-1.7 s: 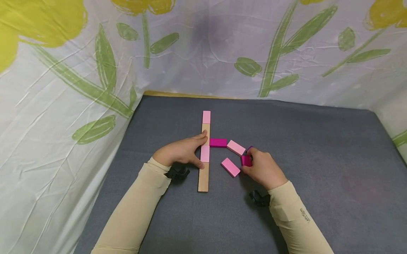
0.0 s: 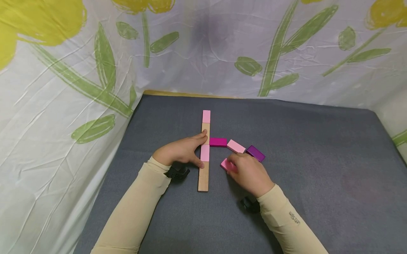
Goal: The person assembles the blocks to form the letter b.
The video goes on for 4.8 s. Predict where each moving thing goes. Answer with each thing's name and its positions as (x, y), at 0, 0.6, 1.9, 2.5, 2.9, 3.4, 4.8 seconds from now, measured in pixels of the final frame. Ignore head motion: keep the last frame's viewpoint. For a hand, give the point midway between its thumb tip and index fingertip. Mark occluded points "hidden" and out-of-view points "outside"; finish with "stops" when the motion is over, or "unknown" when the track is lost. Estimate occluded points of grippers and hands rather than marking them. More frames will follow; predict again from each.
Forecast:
bright pink block: (228, 166) (224, 173) (217, 186) stops
right hand: (224, 166) (219, 174) (211, 186) (211, 186) (209, 185) (233, 163) (255, 152)

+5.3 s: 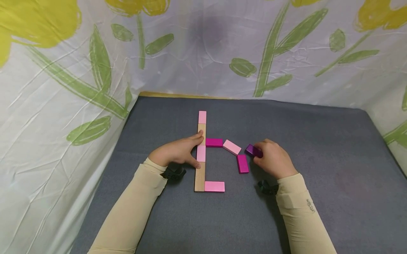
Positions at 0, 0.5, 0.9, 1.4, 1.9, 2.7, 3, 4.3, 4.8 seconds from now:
purple block: (254, 151) (248, 155) (241, 166) (235, 177) (233, 183) stops
right hand: (251, 153) (245, 156) (238, 167) (234, 177) (233, 182) (232, 182) (232, 181) (242, 159) (239, 163)

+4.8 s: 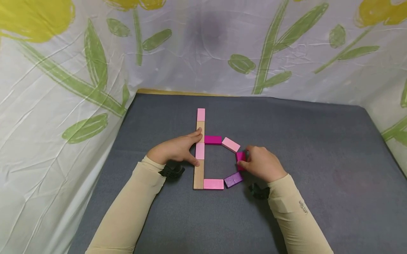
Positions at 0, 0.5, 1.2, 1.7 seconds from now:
right hand: (238, 160) (237, 162) (233, 148) (232, 149)

